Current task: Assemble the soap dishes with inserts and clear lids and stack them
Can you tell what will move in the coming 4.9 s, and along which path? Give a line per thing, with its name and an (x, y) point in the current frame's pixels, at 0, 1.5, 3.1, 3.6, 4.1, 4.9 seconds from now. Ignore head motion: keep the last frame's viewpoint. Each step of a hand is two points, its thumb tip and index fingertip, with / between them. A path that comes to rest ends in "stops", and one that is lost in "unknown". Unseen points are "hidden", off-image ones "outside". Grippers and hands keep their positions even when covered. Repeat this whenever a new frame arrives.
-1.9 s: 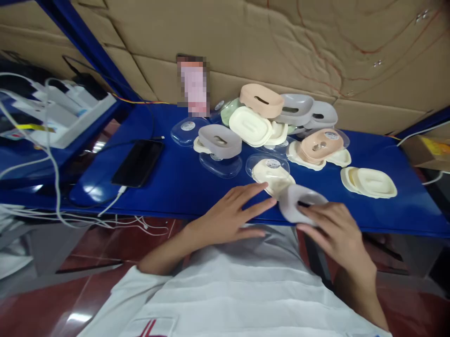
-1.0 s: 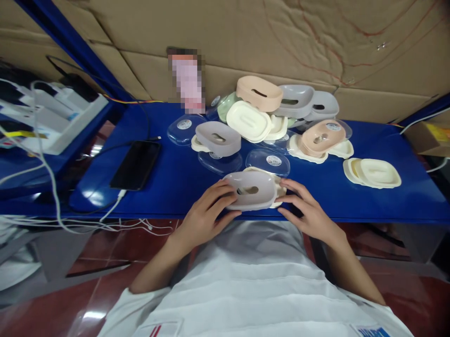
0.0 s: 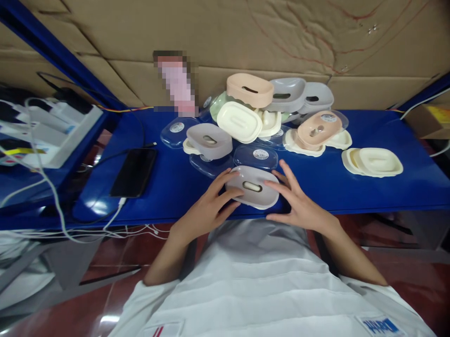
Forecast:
gray soap dish insert: (252, 187) (253, 198) (382, 116) (358, 120) stops
clear lid with sticker: (256, 157) (276, 168) (380, 108) (359, 116) stops
gray soap dish insert: (210, 140) (210, 140) (210, 140) (210, 140) (210, 140) (221, 157)
cream soap dish base: (380, 161) (380, 161) (380, 161) (380, 161) (344, 175) (255, 208)
cream soap dish base: (356, 161) (356, 161) (356, 161) (356, 161) (336, 164) (291, 171)
left hand: (236, 203)/(245, 196) (240, 216)/(245, 201) (240, 209)/(244, 181) (240, 208)/(246, 191) (225, 185)/(229, 175) (222, 177)/(227, 172)
right hand: (268, 214)/(263, 182) (284, 185)/(283, 168) (357, 139)/(396, 105) unknown

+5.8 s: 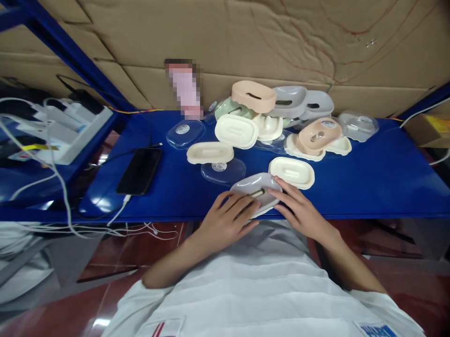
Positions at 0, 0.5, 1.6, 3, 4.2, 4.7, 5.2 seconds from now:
gray soap dish insert: (256, 194) (256, 195) (244, 206) (236, 198) (379, 161) (373, 155) (365, 144)
clear lid with sticker: (224, 170) (224, 170) (224, 170) (234, 193) (381, 155) (375, 149) (366, 140)
left hand: (257, 218)/(259, 205) (252, 217)/(259, 209) (240, 222)/(240, 218) (235, 214)/(232, 182) (233, 212)/(238, 191) (233, 210)/(238, 196) (232, 208)/(238, 191)
right hand: (277, 209)/(267, 190) (273, 212)/(262, 199) (266, 182)/(250, 170) (255, 216)/(243, 197) (370, 170)/(399, 156) unknown

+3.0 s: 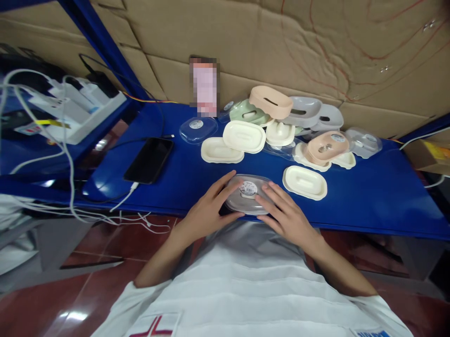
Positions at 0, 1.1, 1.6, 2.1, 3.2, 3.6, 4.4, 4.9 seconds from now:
gray soap dish insert: (249, 197) (380, 177) (377, 170) (374, 159) stops
cream soap dish base: (304, 182) (304, 182) (304, 182) (299, 183) (255, 194) (257, 192) (257, 190) (253, 189)
clear lid with sticker: (249, 191) (382, 171) (380, 165) (375, 155) stops
clear lid with sticker: (278, 152) (278, 152) (278, 152) (278, 152) (278, 152) (282, 157) (289, 172) (290, 173)
cream soap dish base: (221, 151) (221, 151) (221, 151) (221, 151) (216, 163) stops
left hand: (241, 213)/(243, 181) (239, 210)/(247, 191) (240, 209)/(247, 195) (239, 207)/(246, 190) (215, 176)/(220, 172) (248, 209)/(254, 192) (241, 198)/(245, 174) unknown
right hand: (261, 217)/(254, 197) (372, 185)/(400, 175) unknown

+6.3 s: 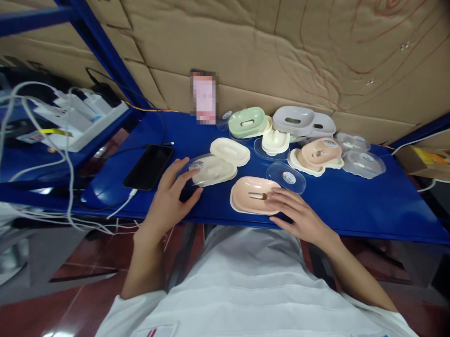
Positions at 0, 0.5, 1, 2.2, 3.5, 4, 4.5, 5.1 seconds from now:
peach soap dish insert: (256, 195) (252, 194) (252, 195) (253, 198) (255, 197) (367, 192) stops
clear lid with sticker: (205, 169) (198, 172) (210, 169) (254, 193) (256, 192) (371, 188) stops
cream soap dish base: (214, 170) (214, 170) (214, 170) (214, 170) (214, 170) (215, 169) (230, 180) (217, 177)
left hand: (200, 189)/(202, 170) (227, 206)/(237, 194) (204, 188)/(203, 167) (239, 211)/(245, 188) (239, 210)/(249, 190) (228, 191)/(224, 169) (224, 195)/(232, 191) (222, 193)/(224, 187)
right hand: (273, 219)/(263, 205) (268, 214)/(257, 205) (268, 215)/(267, 189) (270, 217)/(271, 198) (266, 217)/(267, 190) (354, 206)/(381, 187) (297, 201)/(298, 180) (278, 153)/(275, 150)

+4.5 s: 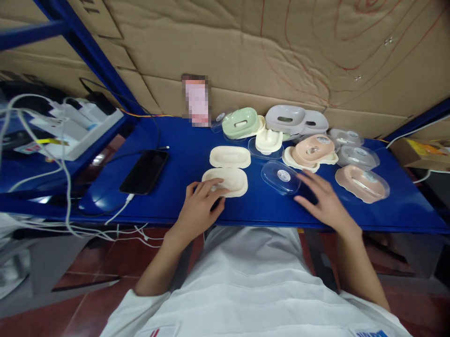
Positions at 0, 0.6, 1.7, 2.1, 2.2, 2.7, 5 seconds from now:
clear lid with sticker: (281, 177) (281, 177) (281, 177) (281, 177) (281, 177) (266, 176) (352, 129)
cream soap dish base: (225, 182) (212, 178) (208, 177) (208, 177) (208, 177) (208, 177) (220, 182)
cream soap dish base: (269, 141) (268, 143) (248, 204) (248, 216) (249, 216) hidden hidden
gray soap dish insert: (285, 119) (285, 119) (274, 149) (253, 196) (252, 198) (252, 202) (351, 134)
left hand: (220, 196)/(228, 192) (219, 194)/(220, 189) (250, 225)/(250, 217) (240, 217)/(245, 201) (240, 218)/(245, 205) (239, 217)/(244, 212) (228, 202)/(233, 195)
right hand: (294, 200)/(293, 178) (271, 152)/(269, 150) (278, 162)/(277, 154) (268, 220)/(260, 208) (264, 220)/(256, 210) (273, 202)/(266, 183) (293, 168)/(287, 154)

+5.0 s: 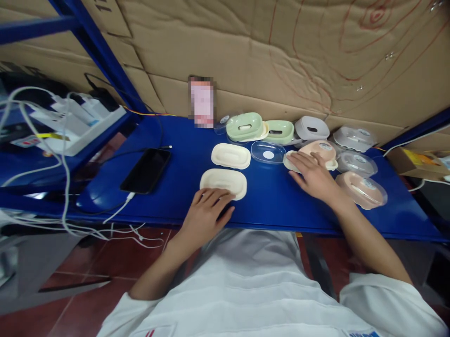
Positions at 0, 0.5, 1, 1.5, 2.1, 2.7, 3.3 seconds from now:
cream soap dish base: (224, 183) (231, 186) (242, 193) (236, 196) (242, 207) (245, 208) (246, 212)
peach soap dish insert: (318, 153) (316, 156) (272, 184) (257, 190) (244, 192) stops
clear lid with sticker: (268, 153) (268, 153) (268, 153) (268, 153) (268, 153) (265, 158) (271, 172)
left hand: (230, 204)/(235, 196) (233, 206)/(238, 195) (232, 209)/(240, 197) (232, 208)/(241, 190) (234, 209)/(241, 199) stops
right hand: (294, 172)/(288, 158) (314, 171)/(309, 161) (276, 199)/(270, 183) (265, 207)/(253, 191) (252, 212)/(239, 199) (280, 170)/(276, 169) (275, 186)/(278, 168)

